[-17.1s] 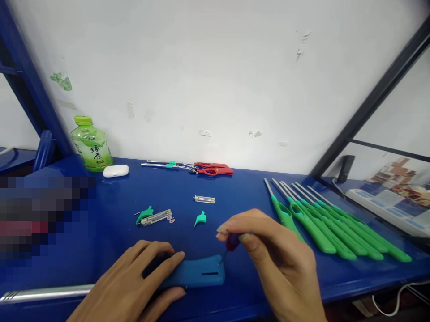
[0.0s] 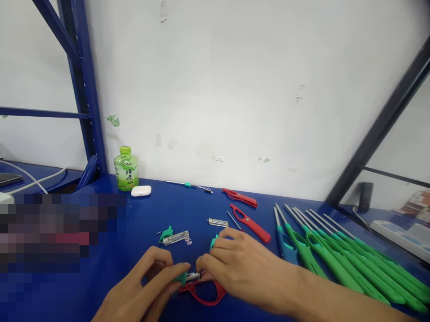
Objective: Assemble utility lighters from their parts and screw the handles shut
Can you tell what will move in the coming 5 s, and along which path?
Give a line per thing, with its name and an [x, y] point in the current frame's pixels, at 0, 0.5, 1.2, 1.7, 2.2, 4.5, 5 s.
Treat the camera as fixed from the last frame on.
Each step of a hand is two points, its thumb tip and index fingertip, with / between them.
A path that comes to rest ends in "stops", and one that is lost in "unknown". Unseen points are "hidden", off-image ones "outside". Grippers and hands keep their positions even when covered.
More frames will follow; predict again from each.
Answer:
red handle half, open shell: [204, 290] [203, 290] [198, 283] [199, 290] [199, 293] [218, 293] [219, 294]
metal lighter tube with green collar and wires: [180, 278] [165, 285] [161, 286] [161, 288] [159, 290] stops
right hand: [201, 271]/[205, 272] [199, 280]/[198, 275] [196, 304]/[191, 275] [198, 313]/[189, 280] [197, 318]/[186, 284] [234, 295]/[227, 292] [233, 299]/[226, 295]

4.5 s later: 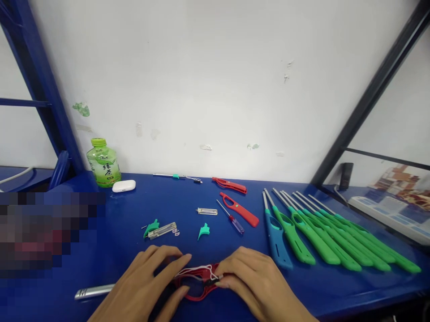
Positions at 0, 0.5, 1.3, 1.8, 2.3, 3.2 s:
right hand: [219, 281]/[213, 279] [218, 285]/[212, 282] [217, 287]/[213, 286] stops

